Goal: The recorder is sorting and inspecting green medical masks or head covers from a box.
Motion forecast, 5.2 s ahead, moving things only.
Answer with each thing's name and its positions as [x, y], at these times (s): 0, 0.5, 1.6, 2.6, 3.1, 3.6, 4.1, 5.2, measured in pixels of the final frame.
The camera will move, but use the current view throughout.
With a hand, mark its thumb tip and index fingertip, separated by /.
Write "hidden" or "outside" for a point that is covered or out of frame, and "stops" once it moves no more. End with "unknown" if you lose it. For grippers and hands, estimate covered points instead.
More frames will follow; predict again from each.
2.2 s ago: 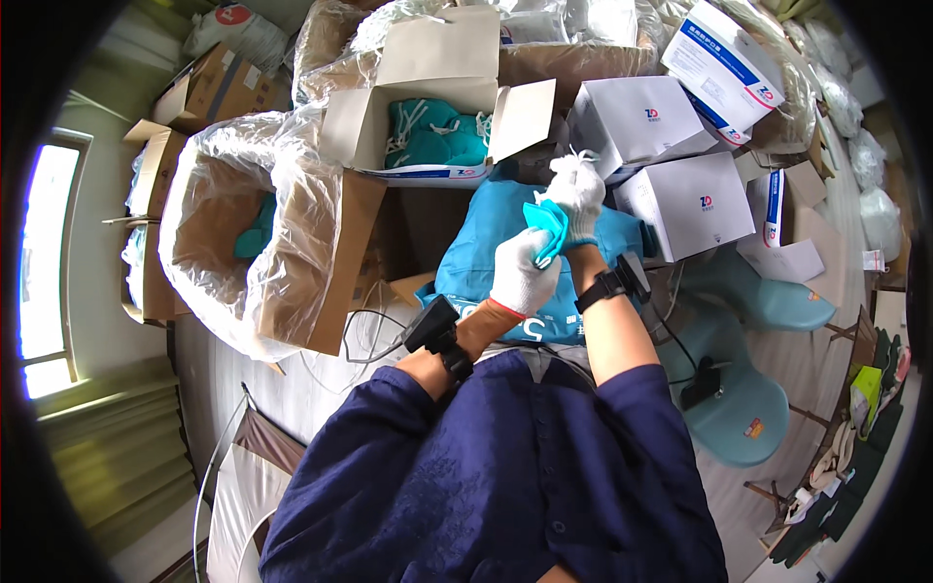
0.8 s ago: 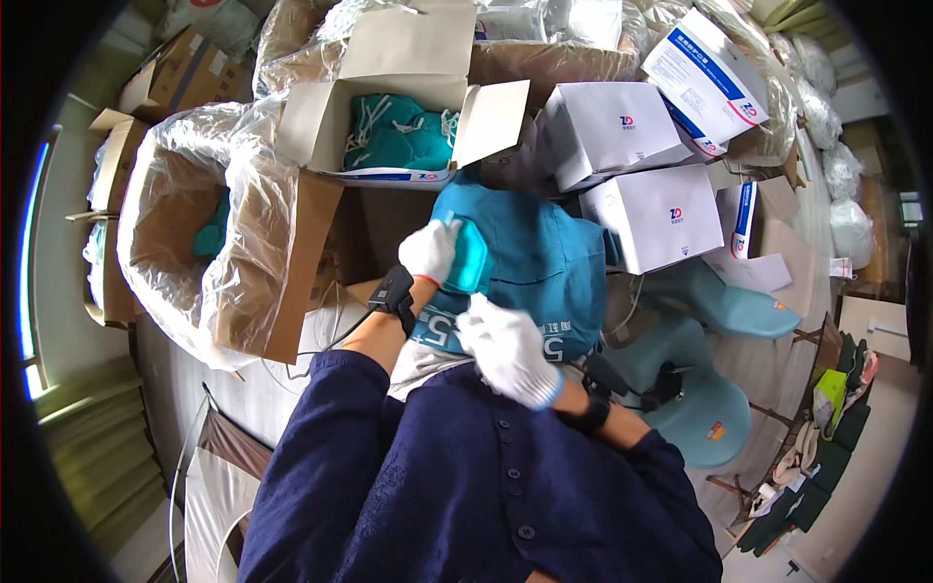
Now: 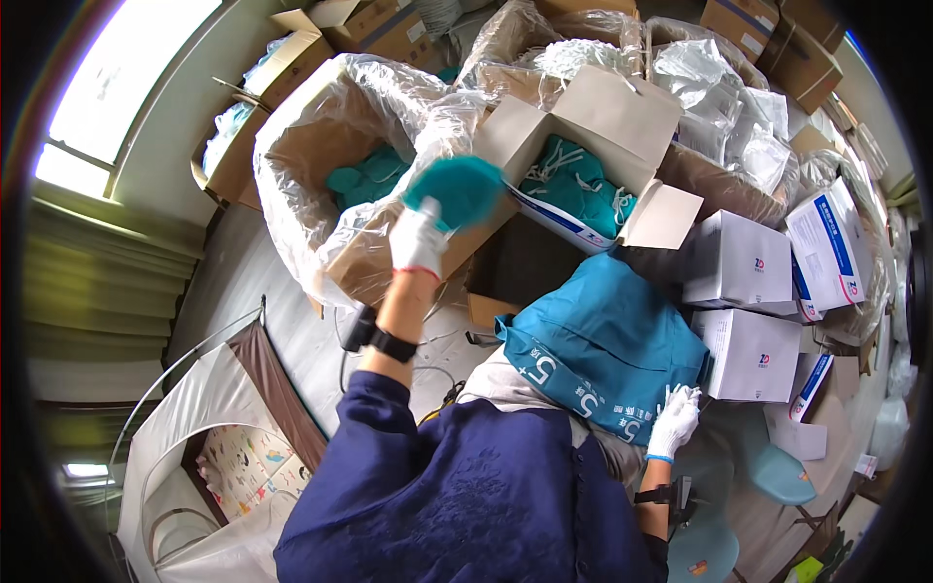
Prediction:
bunch of white elastic straps: [676, 399] [689, 386] [686, 395] [672, 396] [680, 391] [692, 388] [690, 365] [625, 380]
left hand: [432, 204]/[437, 200] [599, 292]/[609, 276] [679, 367]/[704, 351] [662, 362]/[658, 349] [661, 370]/[660, 366] [680, 360]/[678, 371] [656, 324]/[655, 335] [609, 393]/[609, 389]
right hand: [685, 389]/[683, 384] [735, 376]/[721, 375] [725, 370]/[713, 373] [708, 374]/[700, 372] [714, 375]/[707, 370] [730, 371]/[722, 364] [739, 380]/[733, 368] [611, 381]/[618, 409]

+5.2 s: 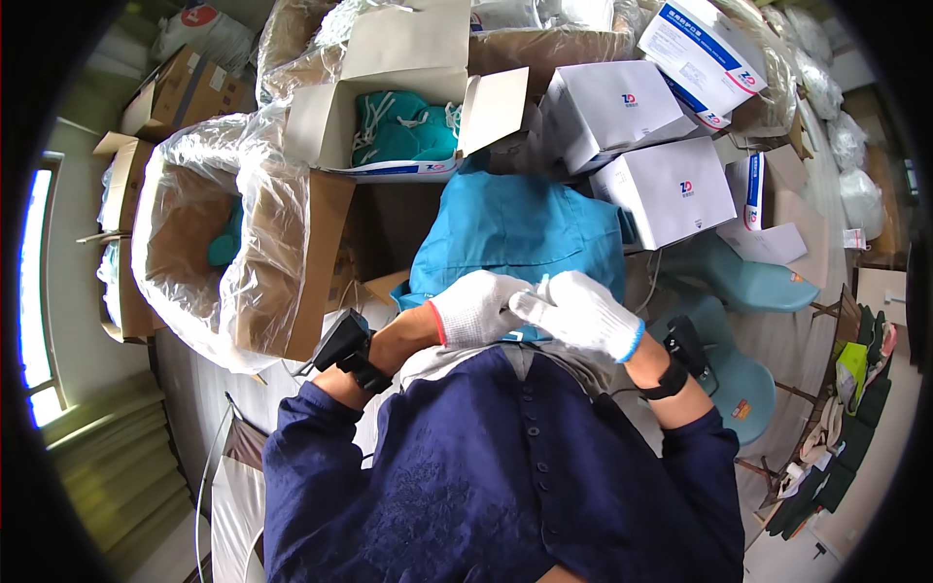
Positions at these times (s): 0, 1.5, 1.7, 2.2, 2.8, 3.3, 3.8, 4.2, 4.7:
bunch of white elastic straps: [538, 289] [645, 203] [636, 206] [615, 212] [598, 210] [616, 222] [568, 271] [577, 259] [534, 259]
left hand: [527, 310]/[528, 306] [602, 252]/[597, 231] [610, 249]/[600, 236] [582, 239]/[590, 250] [599, 248]/[594, 270] [595, 271]/[586, 292] [553, 270]/[545, 291] [566, 264]/[555, 292] [552, 285]/[536, 316]
right hand: [521, 298]/[550, 320] [701, 148]/[706, 186] [690, 149]/[694, 183] [696, 157]/[684, 197] [675, 167]/[662, 205] [694, 172]/[675, 183] [564, 273]/[567, 283] [567, 268]/[563, 282] [592, 267]/[582, 299]

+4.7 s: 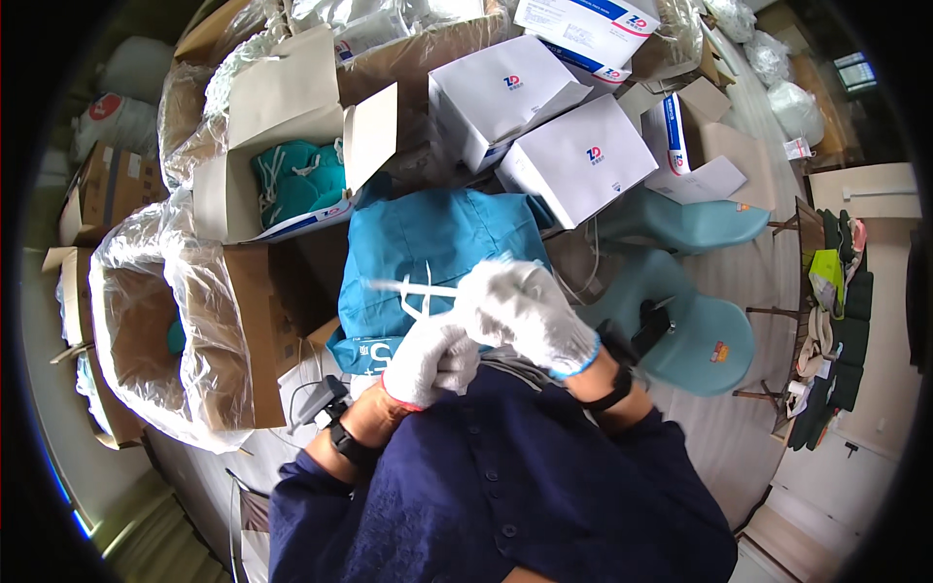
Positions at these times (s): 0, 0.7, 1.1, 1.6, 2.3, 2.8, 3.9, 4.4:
bunch of white elastic straps: [427, 293] [640, 244] [494, 275] [470, 244] [291, 173] [216, 38] hidden hidden
teal face masks: hidden hidden hidden hidden hidden hidden [317, 183] [288, 178]
left hand: [458, 310]/[451, 345] [300, 291]/[315, 294] [449, 299]/[452, 227] [479, 263]/[458, 230] [270, 174]/[297, 176] [204, 68]/[188, 58] [315, 191]/[321, 176] [262, 178]/[257, 170]
right hand: [484, 288]/[485, 321] [656, 196]/[660, 223] [513, 219]/[508, 254] [493, 225]/[456, 231] [469, 261]/[452, 262] [503, 256]/[496, 262] [503, 251]/[496, 254] [494, 245]/[490, 248]

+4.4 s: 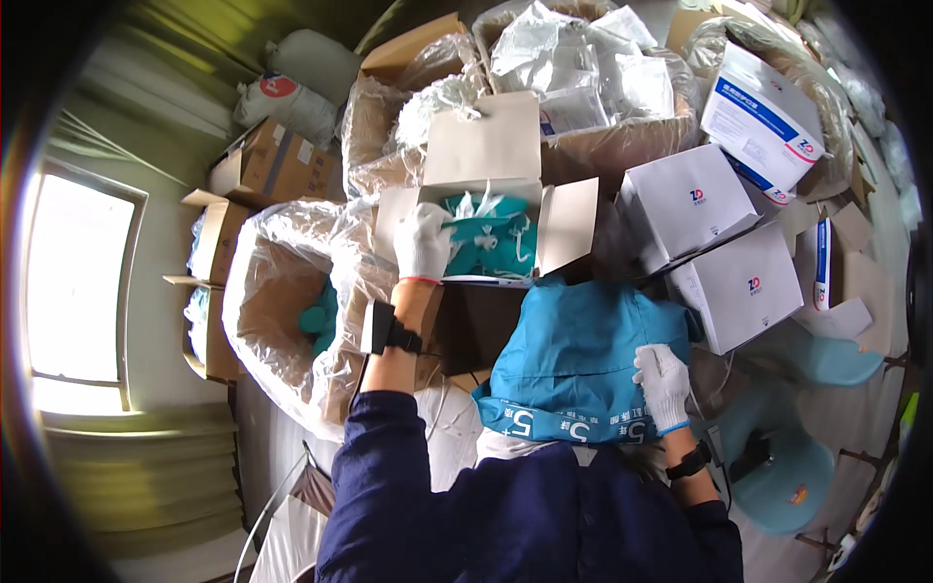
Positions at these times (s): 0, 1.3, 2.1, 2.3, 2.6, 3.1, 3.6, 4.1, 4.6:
teal face masks: [478, 238] [451, 223] [536, 246] [504, 245] [551, 269] [590, 345] [572, 377] [615, 401] [599, 334]
bunch of white elastic straps: hidden hidden [548, 340] [543, 316] [589, 374] [626, 299] [658, 260] [655, 351] [671, 330]
left hand: [453, 229]/[450, 221] [434, 222]/[425, 221] [525, 270]/[525, 260] [491, 259]/[496, 245] [530, 269]/[537, 267] [601, 360]/[607, 348] [585, 411]/[589, 383] [597, 370]/[620, 374] [575, 325]/[582, 305]
right hand: [647, 352]/[642, 354] [517, 222]/[530, 213] [554, 290]/[547, 285] [571, 298]/[563, 319] [614, 308]/[580, 332] [625, 290]/[618, 290] [655, 267]/[648, 269] [624, 373]/[616, 352] [648, 330]/[644, 317]

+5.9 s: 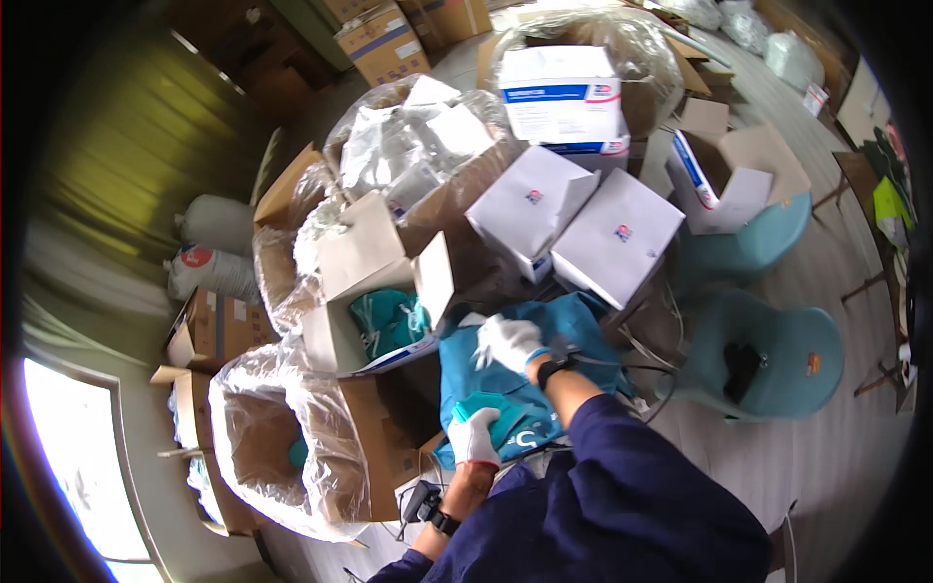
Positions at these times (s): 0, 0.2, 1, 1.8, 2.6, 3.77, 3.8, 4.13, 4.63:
teal face masks: [491, 417] [478, 408] [262, 408] hidden hidden hidden hidden hidden hidden
bunch of white elastic straps: [485, 347] [499, 315] [562, 328] [569, 310] [549, 483] [552, 261] [553, 269] [551, 337] [578, 490]
left hand: [491, 410]/[485, 401] [456, 406]/[463, 401] [280, 426]/[283, 410] [564, 332]/[554, 302] [520, 514]/[525, 506] [591, 340]/[603, 337] [593, 344]/[603, 335] [557, 388]/[554, 395] [537, 487]/[541, 482]
right hand: [488, 331]/[494, 335] [513, 313]/[504, 324] [564, 298]/[557, 301] [567, 281]/[548, 293] [571, 496]/[590, 481] [541, 277]/[533, 288] [536, 284]/[529, 294] [557, 359]/[559, 359] [589, 482]/[596, 464]

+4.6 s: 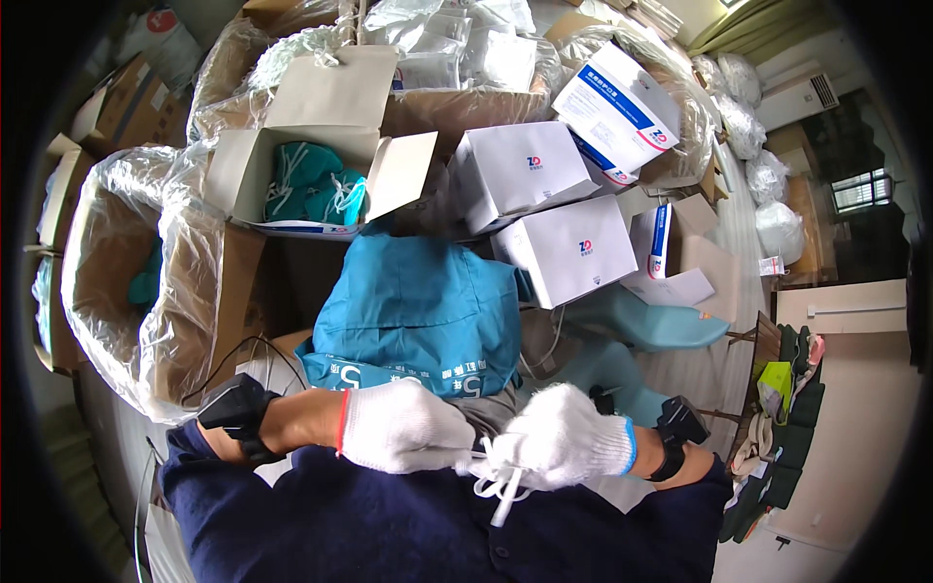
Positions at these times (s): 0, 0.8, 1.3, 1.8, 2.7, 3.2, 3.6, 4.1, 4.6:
bunch of white elastic straps: [497, 475] [465, 311] [384, 303] [259, 27] hidden hidden hidden hidden hidden
teal face masks with white straps: hidden hidden hidden hidden hidden [317, 189] [324, 205] [296, 181] [344, 190]
left hand: [460, 461]/[457, 455] [417, 328]/[409, 299] [376, 291]/[383, 289] [257, 38]/[260, 52] [366, 210]/[361, 177] [317, 188]/[319, 185] [324, 201]/[325, 198] [287, 164]/[274, 167] [326, 187]/[324, 172]
right hand: [505, 470]/[516, 454] [460, 306]/[444, 310] [420, 343]/[407, 323] [493, 326]/[482, 335] [499, 320]/[486, 328] [500, 317]/[487, 326] [498, 319]/[486, 327] [486, 309]/[477, 318] [420, 191]/[443, 158]

